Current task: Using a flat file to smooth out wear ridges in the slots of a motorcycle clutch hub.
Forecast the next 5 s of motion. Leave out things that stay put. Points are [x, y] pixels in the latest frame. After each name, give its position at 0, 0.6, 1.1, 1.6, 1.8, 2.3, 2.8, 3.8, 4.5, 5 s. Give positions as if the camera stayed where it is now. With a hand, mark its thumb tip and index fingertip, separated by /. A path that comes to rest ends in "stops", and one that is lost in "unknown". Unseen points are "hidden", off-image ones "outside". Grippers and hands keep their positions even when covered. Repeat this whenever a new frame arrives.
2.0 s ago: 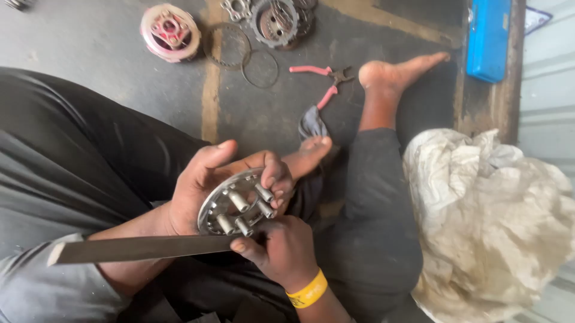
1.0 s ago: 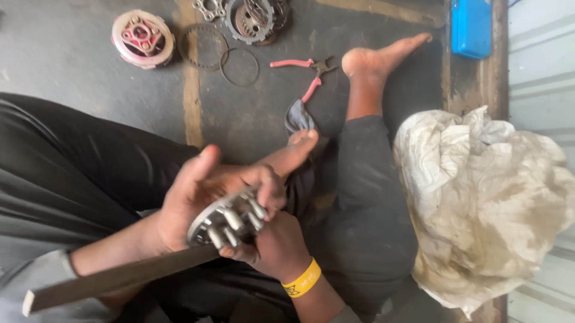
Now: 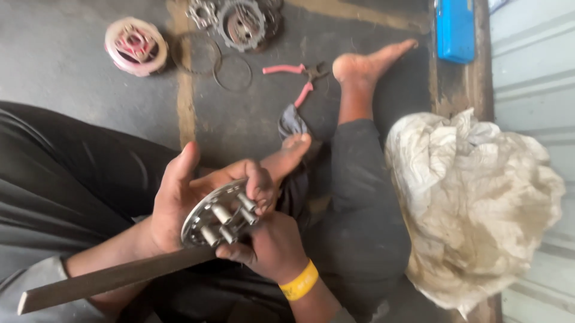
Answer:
round silver clutch hub with posts: [221, 214] [226, 217] [204, 209] [201, 200] [197, 207] [208, 208] [199, 203] [225, 216] [204, 200] [219, 203]
long flat metal file: [148, 267] [145, 275] [164, 265] [178, 248] [166, 254] [167, 261] [185, 252] [157, 271] [167, 248] [144, 258]
left hand: [183, 140]/[248, 196] [194, 143]/[260, 204] [151, 127]/[234, 182] [168, 119]/[222, 182] [161, 125]/[214, 192] [174, 132]/[224, 191] [148, 124]/[215, 184] [191, 151]/[248, 197] [163, 132]/[228, 184] [191, 137]/[245, 193]
right hand: [219, 253]/[231, 221] [219, 255]/[236, 221] [225, 254]/[249, 243] [234, 241]/[269, 235] [224, 247]/[240, 223] [227, 249]/[247, 233] [239, 247]/[262, 243] [225, 253]/[234, 223] [226, 244]/[246, 237] [216, 246]/[232, 232]

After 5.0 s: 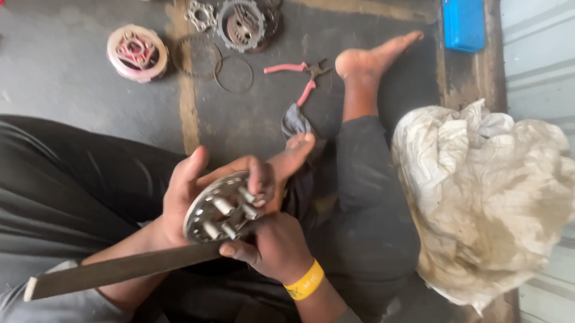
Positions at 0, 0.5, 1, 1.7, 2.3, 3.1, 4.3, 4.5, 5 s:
round silver clutch hub with posts: [222, 207] [206, 198] [196, 201] [205, 209] [208, 219] [213, 217] [208, 218] [205, 220] [192, 210]
long flat metal file: [155, 263] [194, 248] [172, 287] [175, 259] [157, 274] [163, 279] [176, 273] [169, 281] [191, 258]
left hand: [193, 145]/[247, 197] [167, 128]/[235, 180] [159, 123]/[227, 181] [200, 130]/[229, 195] [192, 148]/[226, 208] [180, 151]/[233, 203] [161, 144]/[227, 203] [164, 141]/[231, 202] [152, 139]/[216, 193]
right hand: [223, 250]/[240, 237] [243, 243]/[272, 242] [226, 271]/[261, 253] [231, 251]/[249, 229] [221, 258]/[233, 230] [226, 264]/[235, 239] [234, 262]/[256, 250] [227, 265]/[244, 244] [241, 255]/[270, 250]

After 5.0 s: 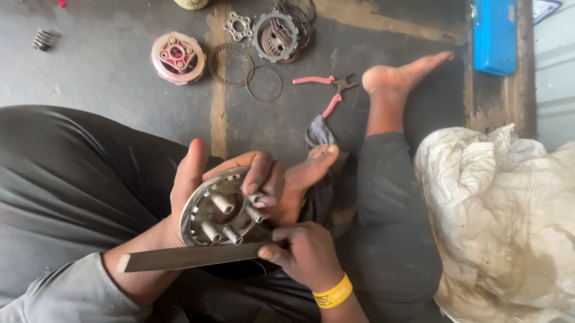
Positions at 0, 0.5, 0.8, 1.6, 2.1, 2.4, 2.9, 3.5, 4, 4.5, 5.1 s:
round silver clutch hub with posts: [221, 206] [239, 214] [242, 225] [228, 167] [230, 171] [235, 176] [234, 180] [234, 188] [239, 189] [223, 178] [237, 188]
long flat metal file: [208, 255] [170, 270] [188, 292] [207, 205] [164, 234] [192, 200] [186, 206] [173, 197] [175, 191] [187, 207] [179, 199]
left hand: [189, 136]/[244, 192] [222, 165]/[264, 214] [220, 158]/[261, 207] [173, 105]/[264, 105] [166, 101]/[273, 112] [182, 108]/[276, 126] [187, 109]/[253, 149] [212, 131]/[252, 163] [222, 134]/[257, 158] [195, 118]/[242, 148] [210, 130]/[259, 160]
right hand: [258, 255]/[285, 253] [238, 262]/[246, 240] [240, 277]/[240, 240] [247, 255]/[248, 219] [234, 266]/[209, 245] [248, 250]/[234, 220] [242, 255]/[227, 224] [229, 254]/[212, 219] [228, 252]/[213, 217] [235, 260]/[219, 229] [233, 257]/[216, 222]

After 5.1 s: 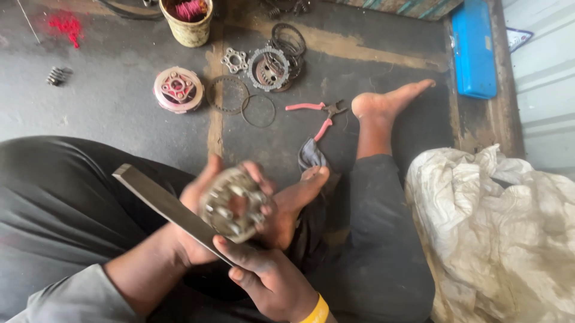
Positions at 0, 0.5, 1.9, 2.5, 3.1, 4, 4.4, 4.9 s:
round silver clutch hub with posts: [234, 205] [228, 207] [217, 194] [217, 195] [224, 205] [239, 184] [235, 195] [236, 209]
long flat metal file: [182, 217] [181, 223] [163, 279] [189, 272] [206, 268] [215, 252] [208, 264] [210, 259]
left hand: [211, 152]/[254, 179] [198, 156]/[244, 180] [165, 134]/[232, 154] [167, 138]/[231, 162] [181, 145]/[251, 171] [212, 150]/[242, 158] [217, 157]/[276, 155] [215, 183]/[277, 171]
right hand: [231, 273]/[216, 239] [228, 280]/[214, 247] [226, 288]/[214, 249] [234, 267]/[245, 267] [239, 271]/[273, 268] [245, 262]/[273, 265] [240, 271]/[272, 267] [239, 263]/[272, 259]

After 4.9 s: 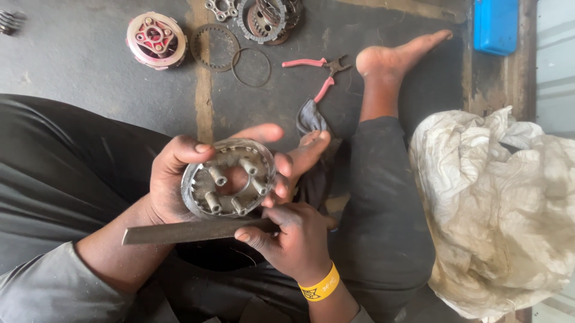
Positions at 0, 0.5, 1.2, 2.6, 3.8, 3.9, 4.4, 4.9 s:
round silver clutch hub with posts: [229, 179] [235, 197] [237, 195] [229, 195] [237, 195] [238, 195] [227, 193] [240, 199]
long flat metal file: [201, 231] [184, 240] [188, 238] [193, 240] [204, 236] [193, 236] [214, 236] [182, 246]
left hand: [203, 148]/[276, 135] [213, 129]/[264, 183] [205, 129]/[263, 175] [199, 118]/[258, 171] [199, 127]/[262, 171] [208, 128]/[266, 172] [188, 120]/[254, 169] [220, 128]/[271, 179]
right hand: [233, 236]/[269, 229] [223, 241]/[234, 208] [227, 239]/[238, 214] [229, 241]/[246, 218] [238, 239]/[246, 218] [232, 241]/[234, 210] [247, 241]/[257, 233] [224, 248]/[229, 211]

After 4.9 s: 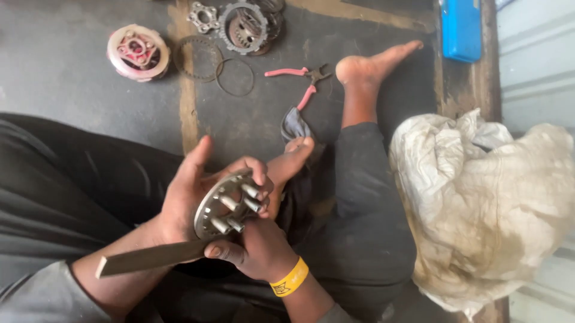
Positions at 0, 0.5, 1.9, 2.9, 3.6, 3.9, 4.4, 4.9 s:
round silver clutch hub with posts: [227, 205] [206, 186] [217, 177] [213, 167] [225, 189] [222, 200] [219, 207] [207, 195]
long flat metal file: [169, 255] [205, 231] [239, 201] [226, 219] [213, 229] [200, 238] [180, 249] [179, 235]
left hand: [204, 136]/[257, 183] [159, 116]/[227, 154] [177, 145]/[248, 113] [161, 118]/[233, 104] [199, 161]/[278, 142] [217, 167]/[256, 181] [221, 169]/[237, 187] [194, 154]/[216, 168]
right hand: [212, 254]/[215, 217] [235, 237]/[252, 242] [230, 216]/[245, 210] [274, 233]/[263, 203] [231, 238]/[254, 216] [226, 244]/[252, 228] [214, 250]/[225, 228] [215, 237]/[227, 237]

